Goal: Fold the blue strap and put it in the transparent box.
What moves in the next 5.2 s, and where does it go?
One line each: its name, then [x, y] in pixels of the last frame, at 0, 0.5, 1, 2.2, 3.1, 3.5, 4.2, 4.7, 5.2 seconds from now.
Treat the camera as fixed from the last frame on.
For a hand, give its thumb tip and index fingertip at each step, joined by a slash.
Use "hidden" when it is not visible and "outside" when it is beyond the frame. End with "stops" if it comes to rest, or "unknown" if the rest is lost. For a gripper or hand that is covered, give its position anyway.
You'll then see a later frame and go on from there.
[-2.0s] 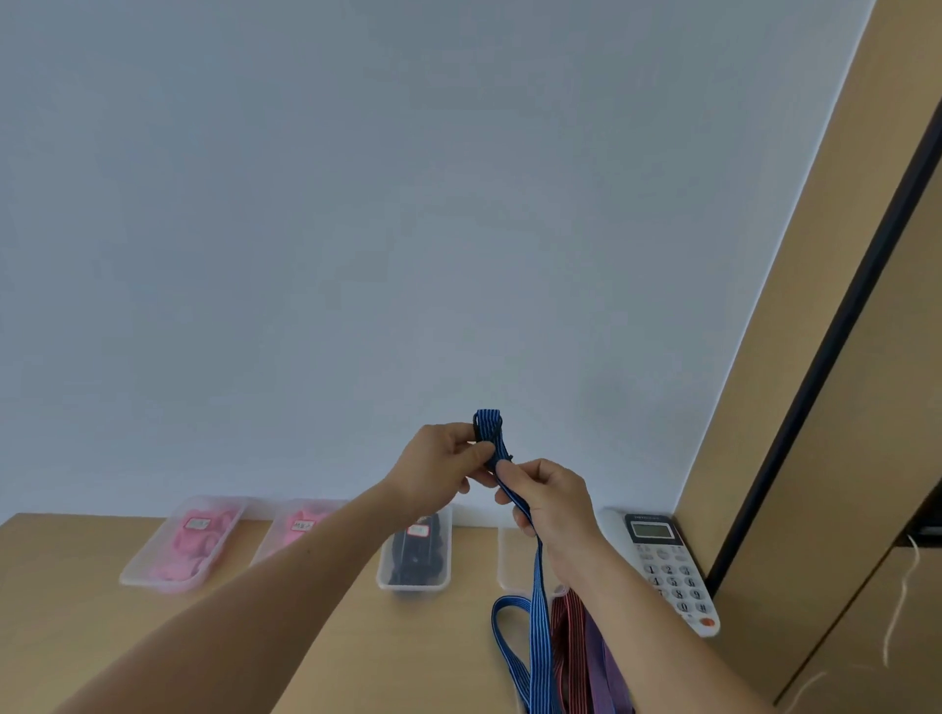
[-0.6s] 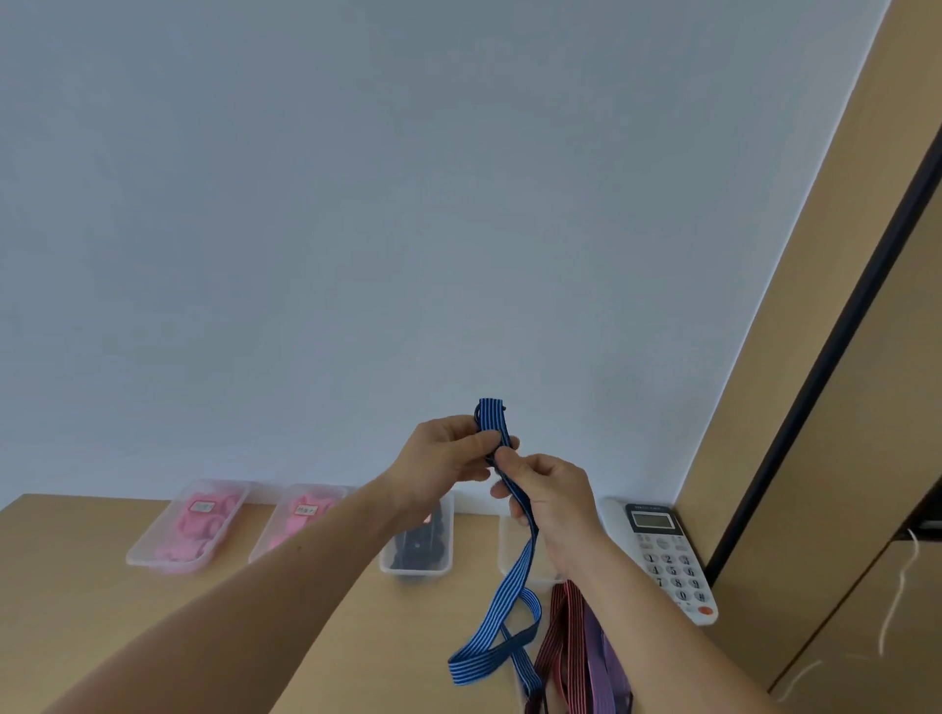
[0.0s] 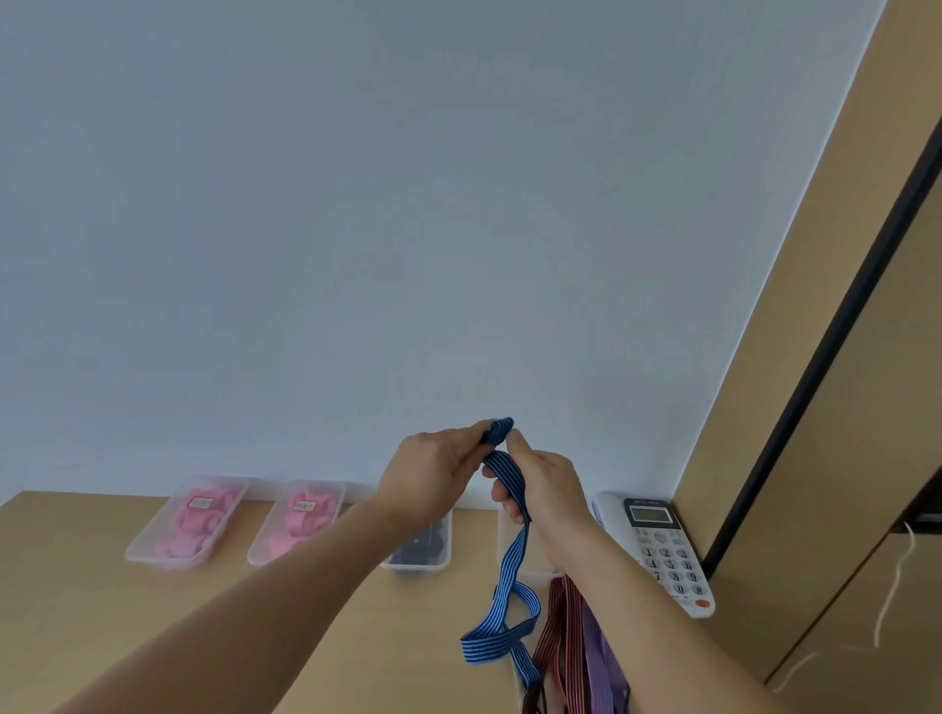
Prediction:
blue striped strap with hooks: [520, 542] [519, 526] [520, 504] [521, 485] [529, 481] [525, 459] [531, 436] [512, 440] [519, 350]
left hand: [483, 441]/[489, 438] [469, 423]/[472, 398] [488, 432]/[495, 420] [496, 405]/[507, 402] [485, 406]/[491, 384] [498, 379]/[517, 383] [501, 385]/[521, 349] [507, 373]/[526, 408] [489, 279]/[509, 279]
right hand: [511, 429]/[483, 475] [508, 428]/[486, 455] [504, 428]/[491, 471] [517, 411]/[492, 454] [521, 413]/[491, 438] [518, 399]/[507, 437] [543, 353]/[494, 399] [518, 384]/[492, 403] [505, 369]/[514, 391]

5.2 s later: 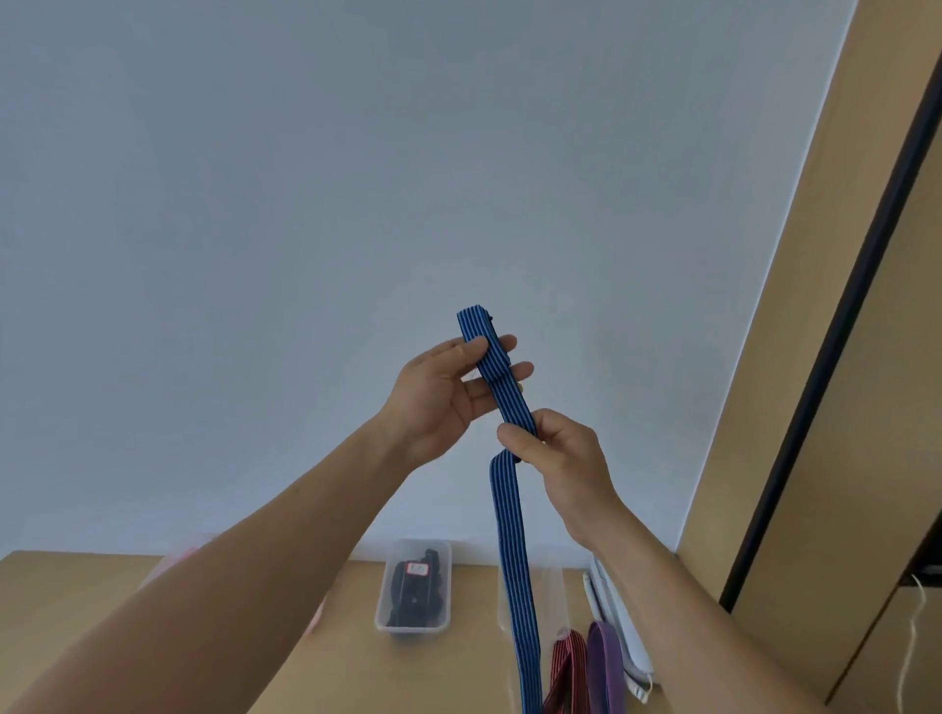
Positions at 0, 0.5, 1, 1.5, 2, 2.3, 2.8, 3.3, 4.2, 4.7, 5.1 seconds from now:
blue striped strap with hooks: [512, 409] [515, 374] [521, 424] [513, 493] [516, 488] [505, 470] [510, 479] [525, 501] [510, 475] [502, 473] [510, 503]
left hand: [483, 344]/[503, 342] [492, 310]/[506, 314] [508, 375]/[509, 353] [496, 455]/[503, 429] [490, 440]/[506, 426] [505, 439]/[506, 462] [503, 443]/[500, 432] [498, 475]/[515, 442] [503, 450]/[501, 437] [491, 451]/[490, 439] [493, 481]/[498, 445]
right hand: [499, 428]/[509, 449] [506, 395]/[526, 433] [519, 422]/[495, 437] [523, 421]/[471, 480] [523, 439]/[483, 466] [506, 469]/[485, 466] [520, 465]/[502, 498] [543, 439]/[495, 500] [516, 466]/[503, 510] [517, 465]/[510, 510] [530, 439]/[492, 512]

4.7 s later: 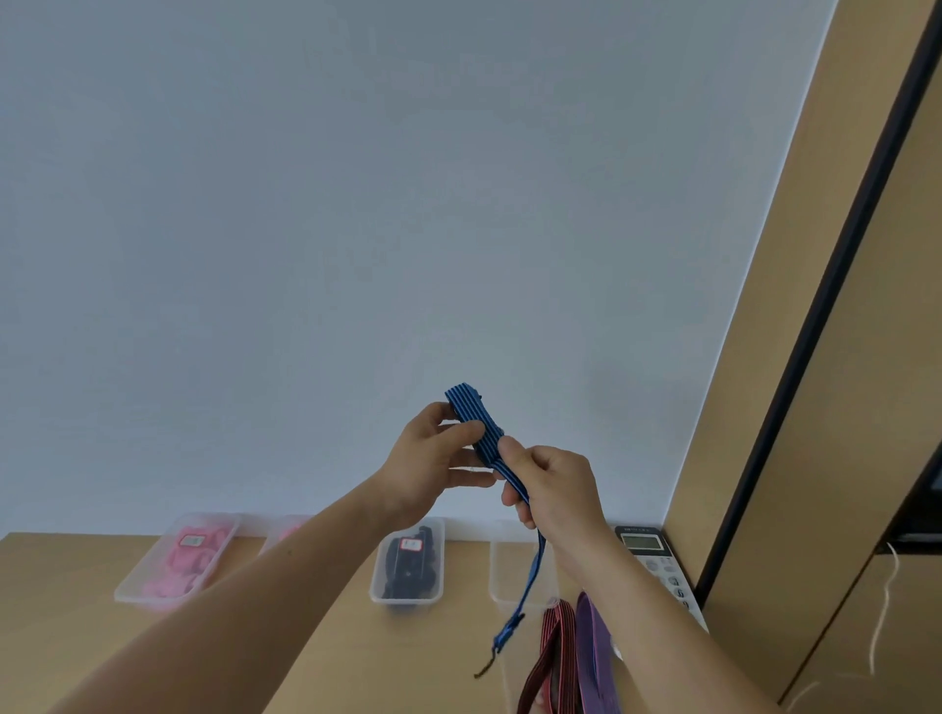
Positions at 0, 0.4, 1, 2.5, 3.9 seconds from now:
blue striped strap with hooks: [490, 446] [497, 474] [492, 434] [461, 456] [491, 453]
left hand: [479, 425]/[478, 414] [482, 453]/[486, 420] [471, 409]/[488, 414] [444, 397]/[468, 424] [483, 431]/[494, 446]
right hand: [504, 438]/[498, 481] [517, 413]/[480, 483] [505, 423]/[483, 446] [470, 462]/[466, 490] [506, 448]/[485, 463]

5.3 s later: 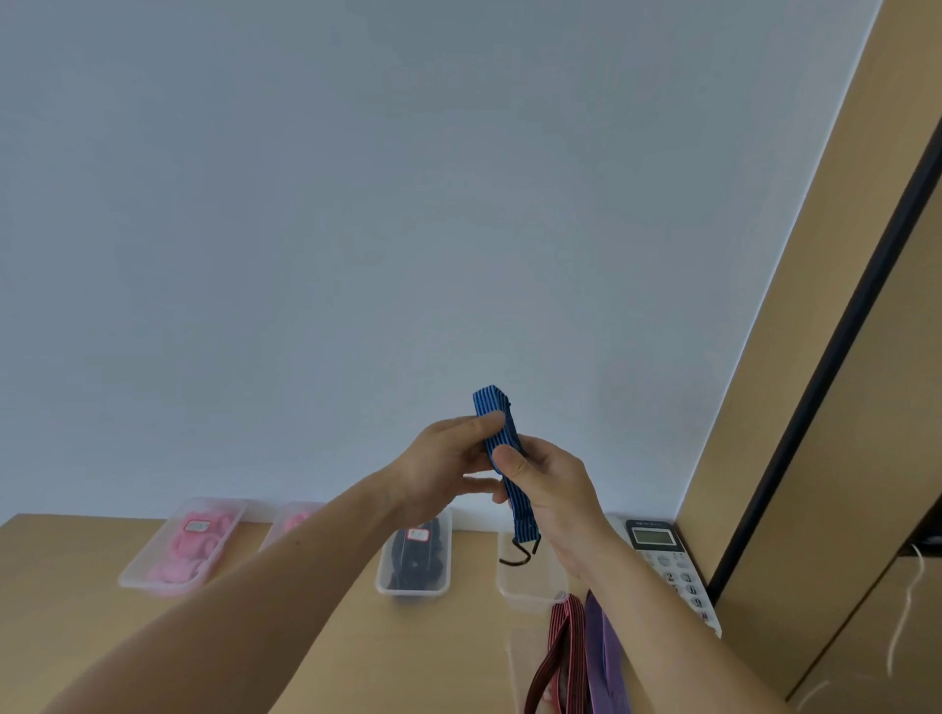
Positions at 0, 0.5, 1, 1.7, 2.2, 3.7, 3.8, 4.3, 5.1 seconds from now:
blue striped strap with hooks: [503, 439] [496, 421] [505, 451] [518, 464] [522, 517] [516, 569] [513, 567] [510, 574] [510, 576]
left hand: [504, 416]/[511, 453] [508, 418]/[494, 396] [484, 454]/[505, 413] [517, 447]/[520, 437] [526, 495]/[519, 472] [498, 546]/[506, 559] [497, 547]/[506, 553] [500, 543]/[498, 550] [498, 540]/[501, 546]
right hand: [495, 442]/[486, 442] [507, 443]/[495, 479] [519, 454]/[483, 471] [503, 493]/[512, 467] [546, 513]/[549, 511] [512, 546]/[517, 546] [507, 544]/[516, 545] [503, 546]/[514, 546] [508, 540]/[517, 546]

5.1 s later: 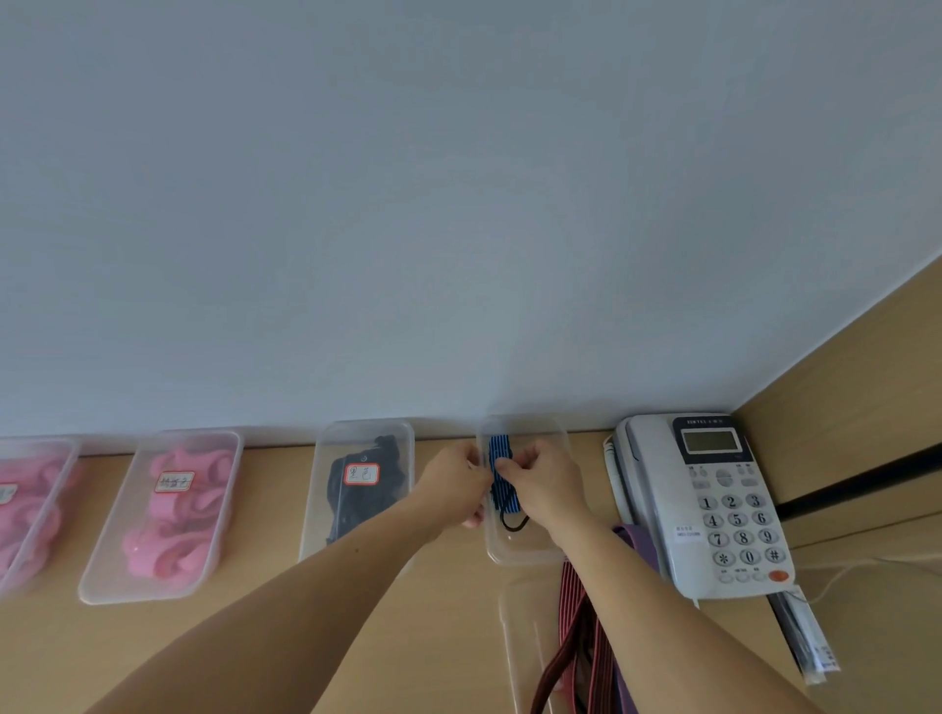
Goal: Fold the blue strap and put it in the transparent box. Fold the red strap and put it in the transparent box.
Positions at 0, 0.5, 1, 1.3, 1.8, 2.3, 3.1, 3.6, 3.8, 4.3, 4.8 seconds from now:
blue striped strap with hooks: [502, 476] [502, 474] [495, 451] stops
red striped strap with hooks: [580, 645] [580, 645] [580, 645] [580, 645] [580, 645] [578, 663] outside outside outside outside outside
left hand: [484, 469]/[489, 474] [485, 456]/[469, 424] [541, 530]/[544, 538] [570, 661]/[572, 655] outside outside outside outside outside outside outside
right hand: [500, 458]/[512, 465] [509, 447]/[520, 445] [600, 520]/[599, 514] [612, 667]/[617, 654] outside outside outside unknown

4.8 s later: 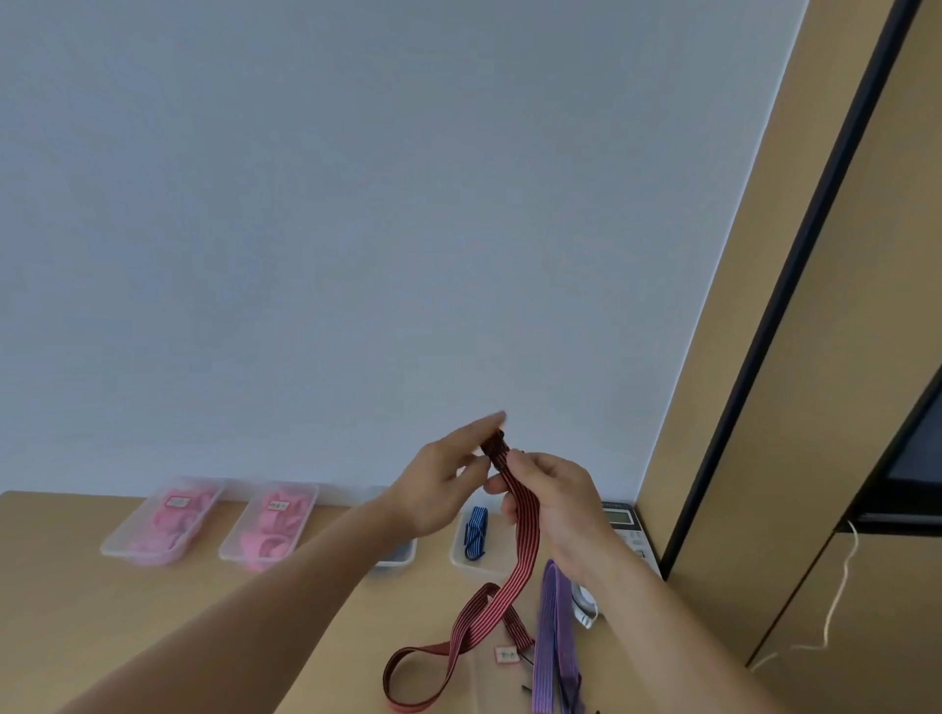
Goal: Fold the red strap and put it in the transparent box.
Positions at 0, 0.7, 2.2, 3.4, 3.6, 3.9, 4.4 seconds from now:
left hand: [482, 455]/[498, 409] [493, 438]/[514, 441] [483, 454]/[499, 448] [483, 444]/[503, 431] [477, 453]/[506, 418] [485, 430]/[502, 428] [500, 440]/[513, 434]
right hand: [511, 451]/[495, 471] [508, 448]/[491, 484] [516, 439]/[486, 486] [516, 440]/[489, 483] [516, 424]/[487, 467] [509, 437]/[490, 458] [513, 441]/[504, 486]

